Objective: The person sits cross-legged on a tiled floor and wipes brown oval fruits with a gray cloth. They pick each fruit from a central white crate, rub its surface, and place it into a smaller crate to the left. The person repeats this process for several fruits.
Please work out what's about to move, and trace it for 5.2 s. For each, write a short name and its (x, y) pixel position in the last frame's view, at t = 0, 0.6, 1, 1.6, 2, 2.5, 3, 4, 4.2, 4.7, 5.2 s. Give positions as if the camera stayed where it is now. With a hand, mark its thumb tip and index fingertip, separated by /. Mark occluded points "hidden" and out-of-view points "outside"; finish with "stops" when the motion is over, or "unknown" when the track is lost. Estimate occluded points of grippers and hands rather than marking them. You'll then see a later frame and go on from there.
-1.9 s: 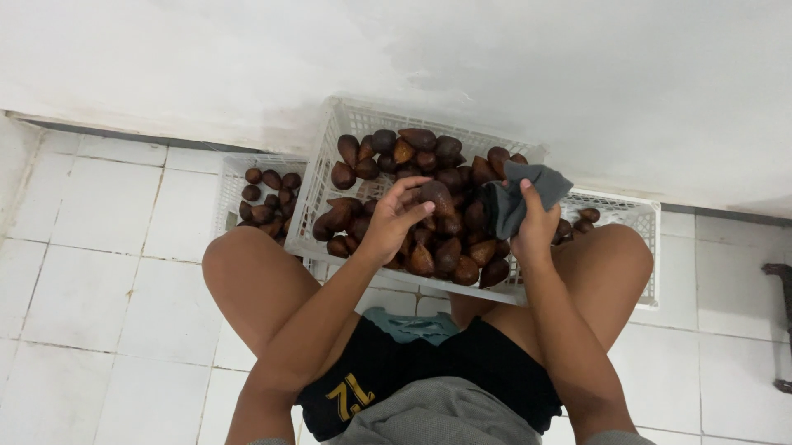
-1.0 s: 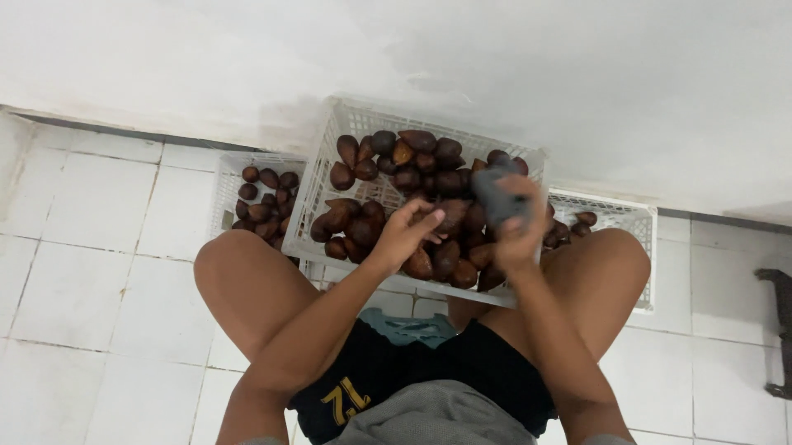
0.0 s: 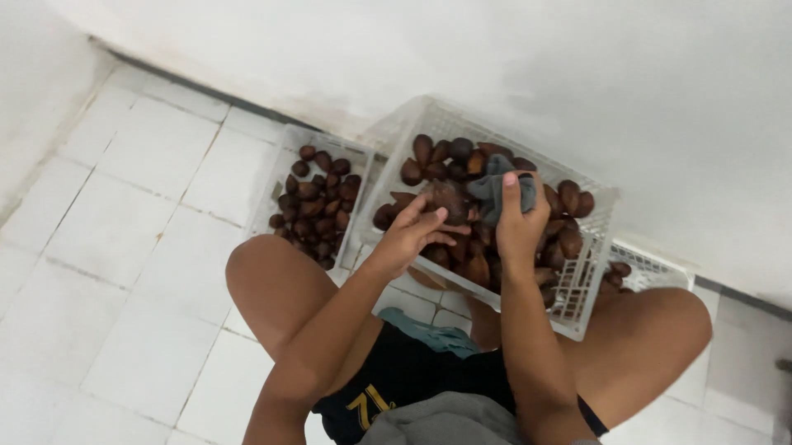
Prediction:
gray cloth: (501, 190) (371, 243) (325, 280) (342, 284) (330, 277) (316, 253) (296, 220) (463, 220) (495, 239) (514, 247) (658, 221)
dark brown oval fruit: (444, 201) (345, 223) (301, 248) hidden hidden hidden hidden hidden hidden hidden hidden
left hand: (444, 210)/(452, 197) (336, 221)/(337, 213) (274, 217)/(282, 215) (261, 181)/(248, 161) (301, 184)/(289, 172) (309, 179)/(306, 172) (305, 177)/(287, 178) (454, 218)/(453, 168) (495, 226)/(498, 198) (507, 212)/(492, 221) (455, 198)/(445, 191)
right hand: (516, 173)/(501, 183) (342, 243)/(349, 205) (311, 258)/(315, 247) (333, 253)/(341, 264) (319, 244)/(339, 258) (320, 235)/(330, 250) (314, 176)/(292, 182) (481, 223)/(481, 194) (507, 242)/(510, 211) (523, 242)/(526, 223) (703, 212)/(663, 200)

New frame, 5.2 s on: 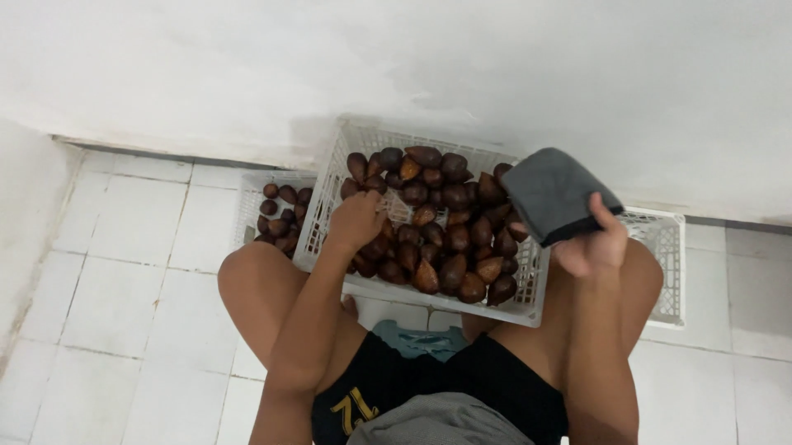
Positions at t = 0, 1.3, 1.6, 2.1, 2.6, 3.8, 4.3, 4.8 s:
gray cloth: (557, 195) (539, 197) (528, 196) (526, 199) (514, 202) (447, 228) (493, 210) (467, 213)
reddish-brown pointed fruit: hidden (391, 192) (385, 189) (392, 210) (406, 209) (424, 228) (429, 218) (441, 232)
left hand: (385, 210)/(378, 204) (385, 194)/(399, 174) (371, 186)/(389, 175) (388, 195)/(406, 187) (395, 193)/(418, 188) (443, 238)/(437, 216) (441, 234)/(424, 203) (451, 247)/(446, 224)
right hand: (590, 178)/(561, 172) (570, 195)/(545, 177) (557, 191)/(539, 175) (552, 196)/(541, 177) (529, 208)/(551, 187) (429, 269)/(437, 210) (519, 227)/(516, 184) (495, 190)/(458, 189)

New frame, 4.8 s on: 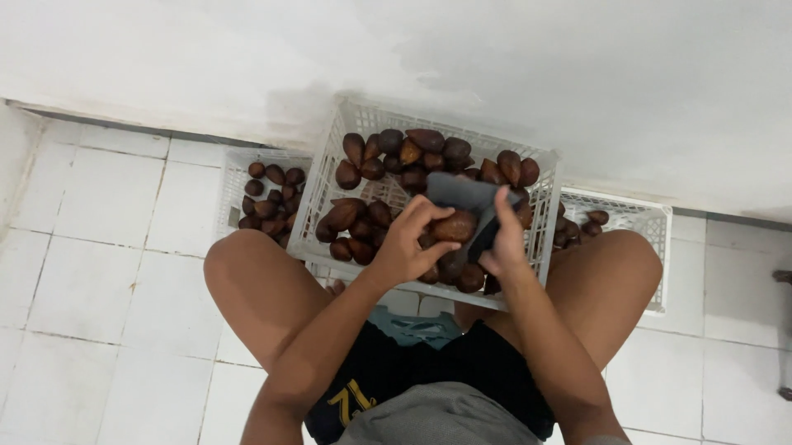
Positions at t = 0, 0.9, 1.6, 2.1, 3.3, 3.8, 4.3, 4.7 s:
gray cloth: (473, 204) (507, 208) (524, 207) (454, 211) (435, 220) (492, 203) (484, 222) (471, 227)
reddish-brown pointed fruit: (453, 225) (441, 206) (433, 208) (429, 221) (420, 218) (430, 212) (419, 204) (415, 205)
left hand: (457, 239)/(454, 216) (441, 217)/(436, 201) (430, 217)/(428, 203) (437, 233)/(432, 211) (431, 228)/(422, 209) (419, 226)/(418, 201) (416, 220)/(414, 182) (415, 220)/(414, 187)
right hand: (506, 182)/(463, 177) (512, 238)/(527, 178) (536, 236)/(551, 180) (453, 184)/(458, 188) (424, 236)/(435, 188) (507, 177)/(519, 176) (470, 222)/(488, 190) (455, 229)/(475, 198)

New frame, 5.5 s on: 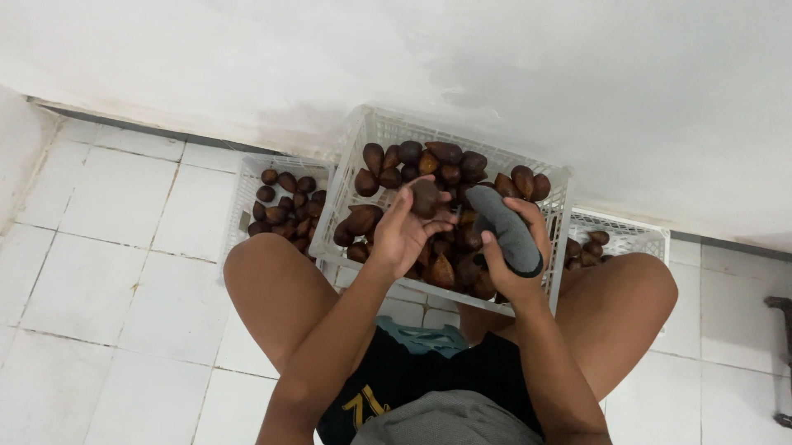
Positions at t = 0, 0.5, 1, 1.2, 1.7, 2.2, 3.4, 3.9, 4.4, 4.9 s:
gray cloth: (504, 229) (505, 229) (451, 230) (458, 218) (539, 200) (550, 207) (567, 225) (547, 224) (444, 252) (450, 214)
reddish-brown pointed fruit: (424, 198) (430, 198) (431, 215) (431, 222) (445, 200) (450, 208) (437, 204) (432, 206) (418, 248) (399, 225)
left hand: (407, 192)/(433, 179) (405, 189)/(441, 189) (430, 206)/(432, 189) (447, 226)/(444, 212) (430, 208)/(431, 187) (429, 202)/(437, 207) (416, 197)/(431, 184) (435, 220)/(430, 184) (436, 253)/(433, 243) (392, 243)/(382, 212)
right hand: (491, 228)/(512, 201) (491, 227)/(516, 201) (429, 246)/(449, 211) (440, 232)/(456, 187) (566, 196)/(560, 185) (580, 223)/(591, 178) (623, 233)/(593, 204) (598, 224)/(573, 204) (424, 273)/(443, 225) (441, 210)/(462, 171)

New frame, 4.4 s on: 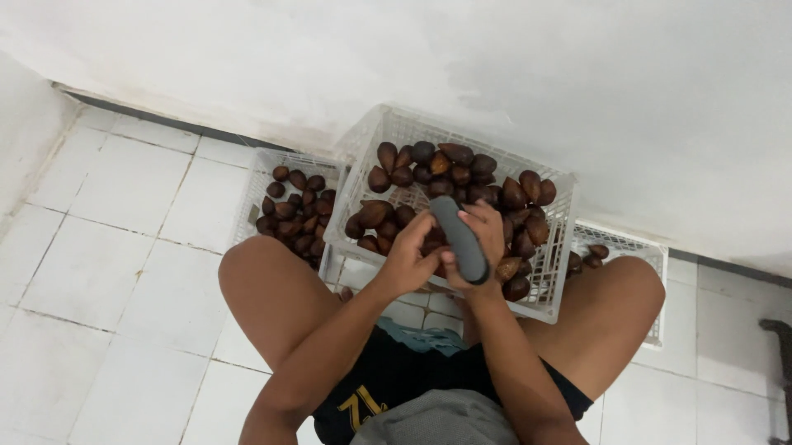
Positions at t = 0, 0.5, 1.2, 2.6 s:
gray cloth: (460, 237) (469, 201) (327, 164) (239, 162)
reddish-brown pointed fruit: (434, 235) (418, 211) (303, 212) (192, 153)
left hand: (451, 241)/(449, 230) (410, 227)/(403, 197) (297, 232)/(278, 211) (188, 161)/(186, 156)
right hand: (440, 256)/(461, 213) (463, 194)/(482, 163) (314, 145)/(328, 174) (212, 148)/(217, 154)

